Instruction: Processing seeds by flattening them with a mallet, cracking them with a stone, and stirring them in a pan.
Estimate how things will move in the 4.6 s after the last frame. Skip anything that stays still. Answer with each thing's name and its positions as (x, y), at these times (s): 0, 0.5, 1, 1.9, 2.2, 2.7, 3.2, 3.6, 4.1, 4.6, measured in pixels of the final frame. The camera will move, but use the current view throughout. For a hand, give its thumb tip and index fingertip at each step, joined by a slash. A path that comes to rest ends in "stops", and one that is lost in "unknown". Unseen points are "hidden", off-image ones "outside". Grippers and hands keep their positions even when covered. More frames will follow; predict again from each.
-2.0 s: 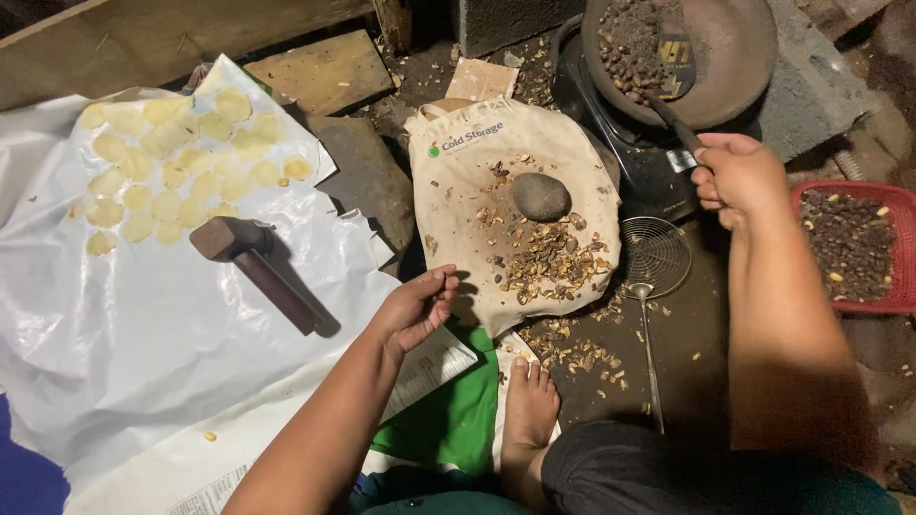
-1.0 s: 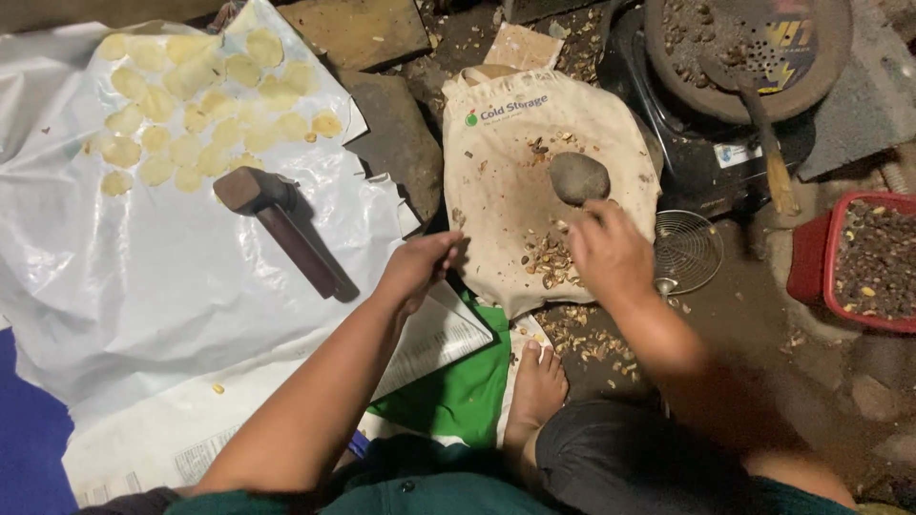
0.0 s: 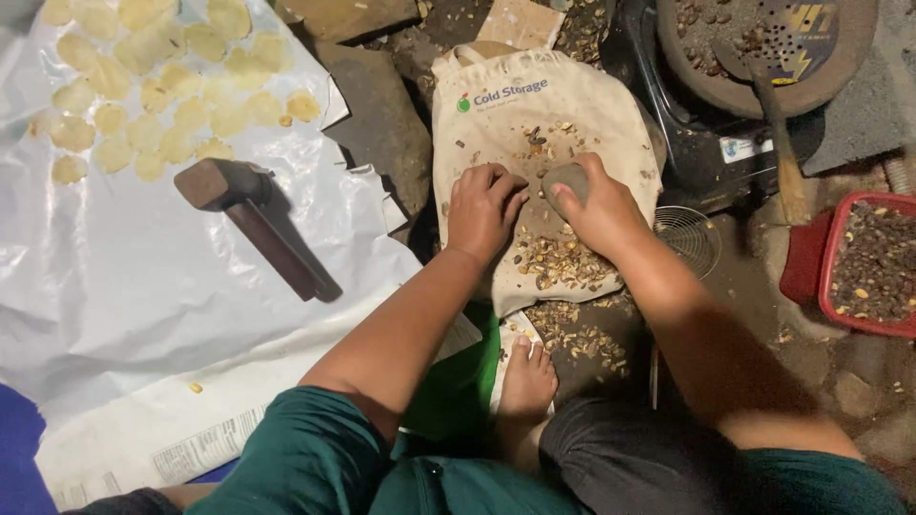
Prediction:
round grey stone: (565, 186) (542, 170) (546, 180) (533, 179) (522, 176) (538, 168) (548, 176) (529, 163) (512, 165) (507, 165)
left hand: (525, 197)/(521, 185) (508, 197)/(511, 184) (514, 192)/(512, 183) (504, 184)/(503, 179) (501, 197)/(495, 173) (495, 185)/(494, 176) (516, 187)/(508, 183) (486, 188)/(493, 176) (468, 189)/(468, 165) (494, 189)/(484, 172)
right hand: (557, 192)/(576, 166) (540, 184)/(538, 153) (549, 191)/(546, 160) (533, 196)/(531, 161) (523, 188)/(524, 153) (540, 173)/(543, 146) (549, 193)/(556, 158) (532, 175)/(535, 138) (512, 181)/(513, 145) (508, 178)/(511, 149)

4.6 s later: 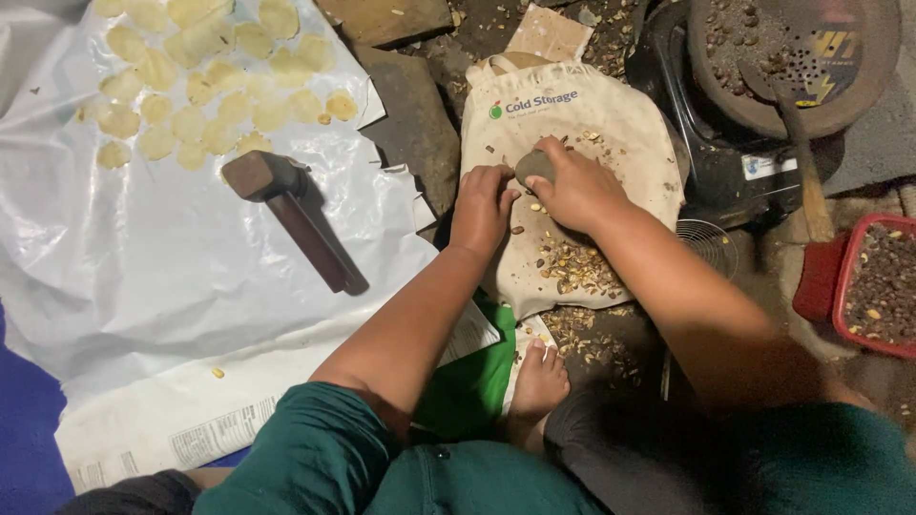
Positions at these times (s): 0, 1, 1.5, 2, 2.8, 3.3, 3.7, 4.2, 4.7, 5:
round grey stone: (535, 169) (584, 185) (614, 172) stops
square-headed mallet: (283, 210) (283, 210) (283, 210) (283, 210) (283, 210) (283, 210) (283, 210) (254, 189) (241, 205) (3, 158)
handful of pale yellow kernels: (553, 208) (553, 208) (553, 208) (551, 204) (567, 206) (503, 259) (259, 261) (160, 243) (86, 230) hidden
left hand: (520, 192)/(511, 175) (522, 238)/(517, 226) (502, 236)/(503, 244) (513, 253)/(512, 274) (497, 234)/(515, 233) (503, 223)/(515, 233) (285, 199)/(313, 174) (176, 189)/(175, 181) (190, 206)/(172, 199) (203, 204)/(203, 199)
right hand: (536, 181)/(540, 154) (579, 202)/(587, 161) (566, 215)/(580, 210) (552, 214)/(563, 208) (555, 217)/(547, 210) (552, 228)/(538, 212) (467, 274)/(459, 257) (262, 188)/(296, 169) (257, 207)/(289, 188) (80, 152)/(71, 126)

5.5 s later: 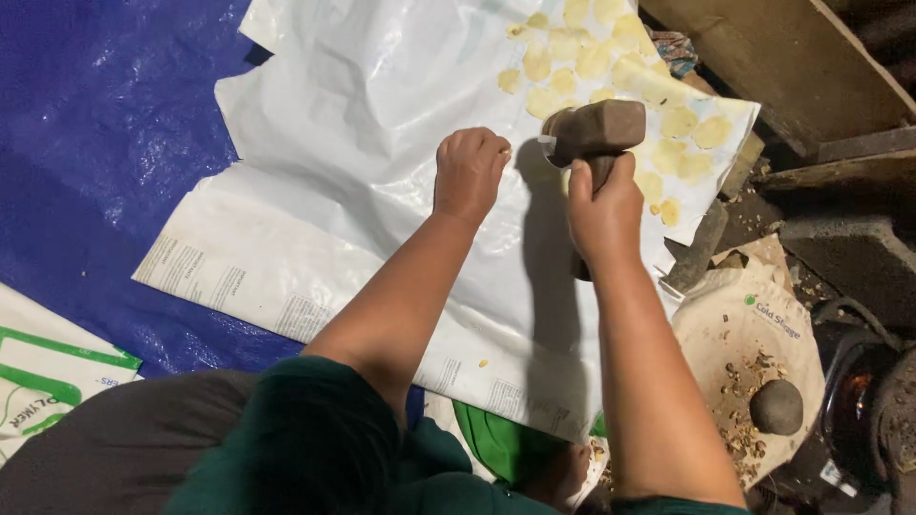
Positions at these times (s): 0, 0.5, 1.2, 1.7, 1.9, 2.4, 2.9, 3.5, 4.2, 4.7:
square-headed mallet: (593, 160) (641, 161) (594, 155) (671, 87) (552, 128) (557, 134) (546, 139) (576, 133) (521, 181) (539, 170)
left hand: (507, 158)/(505, 148) (516, 168)/(519, 161) (497, 164)/(501, 147) (516, 142)/(518, 130) (494, 128)/(495, 118) (490, 149)/(502, 134) (472, 131)/(471, 113) (504, 177)/(496, 146) (453, 176)/(466, 158) (472, 167)/(482, 123)
right hand: (580, 162)/(602, 168) (621, 172)/(622, 186) (573, 163)/(600, 166) (641, 97)/(657, 92) (539, 146)/(563, 150) (545, 144)/(568, 150) (537, 154)/(567, 150) (547, 140)/(574, 151) (512, 200)/(541, 193) (527, 196)/(550, 199)

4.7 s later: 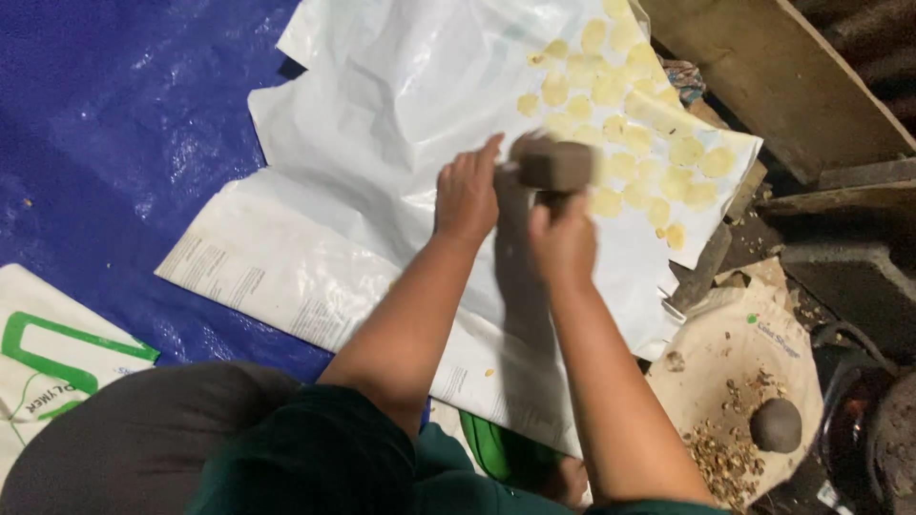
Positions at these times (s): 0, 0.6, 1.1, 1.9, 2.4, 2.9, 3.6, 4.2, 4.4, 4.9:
square-headed mallet: (552, 183) (529, 171) (552, 251) (604, 241) (617, 260) stops
slotted spatula with wooden handle: hidden hidden hidden (897, 490) (897, 490) (894, 490) (890, 490) (911, 503) outside outside
white plastic sheet with yellow chips: (451, 207) (451, 207) (451, 207) (455, 155) (449, 166) (479, 156) stops
left hand: (486, 178)/(499, 136) (474, 178)/(488, 150) (464, 177)/(486, 154) (479, 77)/(474, 74) (570, 207)/(569, 161) (574, 233)/(572, 194) (580, 241)/(580, 206) (580, 244)/(579, 218) stops
right hand: (540, 207)/(561, 210) (519, 179)/(545, 180) (542, 266)/(570, 259) (591, 251)/(612, 245) (656, 207)/(667, 184) (693, 242)/(687, 241) outside outside outside/(904, 510) outside

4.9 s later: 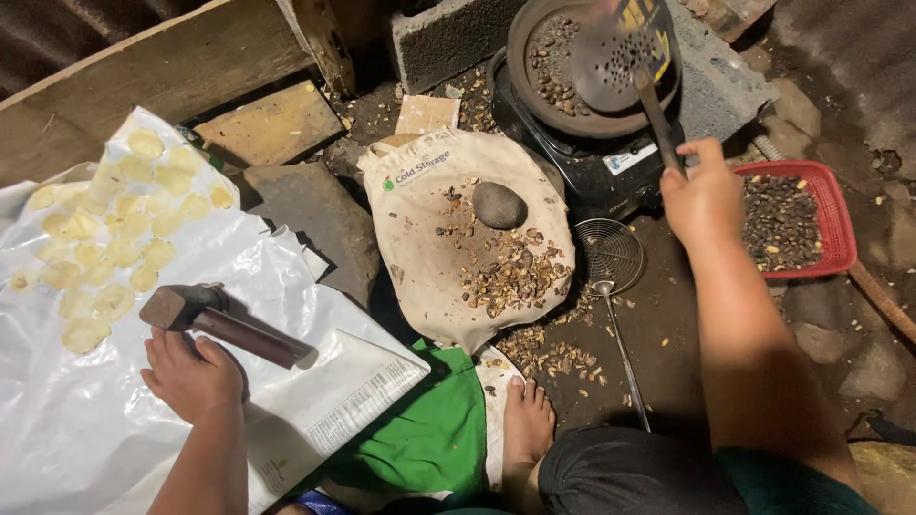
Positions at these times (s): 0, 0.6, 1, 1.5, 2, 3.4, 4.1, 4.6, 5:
round grey stone: (499, 206) (499, 206) (499, 206) (499, 206) (499, 206) (499, 206) (489, 236) (496, 234) (480, 225)
slotted spatula with wooden handle: (648, 97) (614, 124) (593, 129) (604, 117) (592, 127) (600, 111) stops
left hand: (202, 344)/(180, 331) (203, 345)/(180, 331) (204, 314)/(156, 312) (510, 296)/(516, 260) (473, 249)/(448, 212) (460, 249)/(457, 238) (459, 249)/(454, 239) (470, 244)/(463, 239) (453, 247)/(451, 238)
right hand: (676, 177)/(684, 154) (644, 176)/(648, 168) (638, 181)/(639, 172) (650, 178)/(655, 169) (641, 188)/(643, 179) (549, 171)/(541, 154) (483, 249)/(482, 222) (493, 245)/(493, 219) (478, 239)/(481, 210)

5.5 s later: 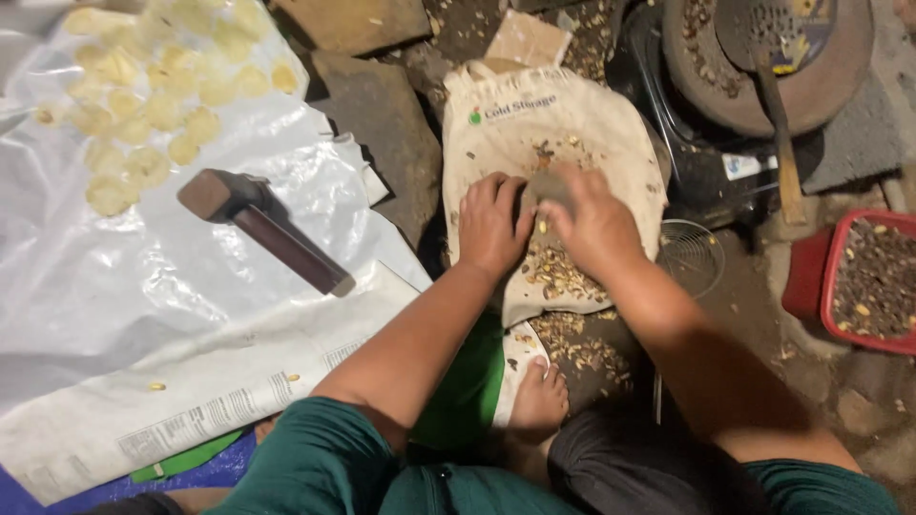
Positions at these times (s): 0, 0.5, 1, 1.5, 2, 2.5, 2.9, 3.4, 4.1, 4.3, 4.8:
round grey stone: (548, 192) (562, 182) (544, 189) (552, 185) (538, 175) (544, 192) (530, 186) (552, 194) (522, 188) (540, 196) (542, 158)
left hand: (533, 213)/(523, 183) (520, 204)/(518, 194) (527, 214)/(517, 180) (511, 198)/(508, 190) (511, 212)/(511, 190) (521, 196)/(518, 189) (499, 200)/(505, 180) (524, 198)/(511, 191) (497, 194)/(494, 188) (514, 197)/(508, 190) (493, 203)/(498, 194)
right hand: (546, 207)/(556, 171) (551, 195)/(565, 169) (544, 209)/(550, 173) (543, 200)/(559, 174) (537, 196)/(542, 158) (542, 207)/(548, 176) (532, 205)/(531, 169) (548, 206)/(561, 181) (520, 204)/(526, 177) (539, 209)/(547, 175) (541, 171)/(552, 137)

